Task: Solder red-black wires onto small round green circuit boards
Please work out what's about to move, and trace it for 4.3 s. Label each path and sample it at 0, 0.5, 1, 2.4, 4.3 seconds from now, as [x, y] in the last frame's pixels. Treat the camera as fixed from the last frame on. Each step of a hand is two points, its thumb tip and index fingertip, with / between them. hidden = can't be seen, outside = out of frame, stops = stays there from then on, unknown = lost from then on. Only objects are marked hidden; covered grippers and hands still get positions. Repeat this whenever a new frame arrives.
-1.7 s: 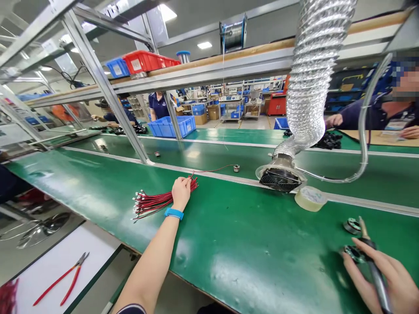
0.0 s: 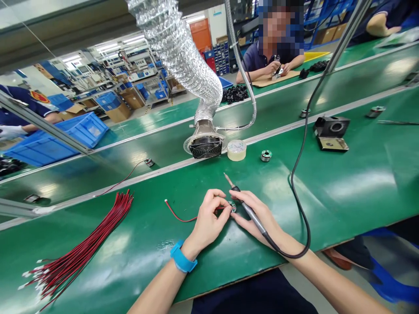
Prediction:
soldering iron: [250, 212] [291, 226] [289, 223] [291, 217] [269, 135]
red-black wire with white connector: [187, 221] [189, 219] [188, 218] [189, 217] [143, 181]
small round green circuit board: [232, 207] [233, 208] [232, 208] [231, 207] [169, 154]
left hand: [230, 206]/[230, 211] [231, 206]/[229, 211] [231, 206]/[229, 211] [229, 206]/[229, 210] [173, 156]/[168, 152]
right hand: [236, 210]/[230, 193] [266, 209]/[254, 213] [264, 208]/[253, 212] [268, 201]/[257, 206] [258, 133]/[261, 125]

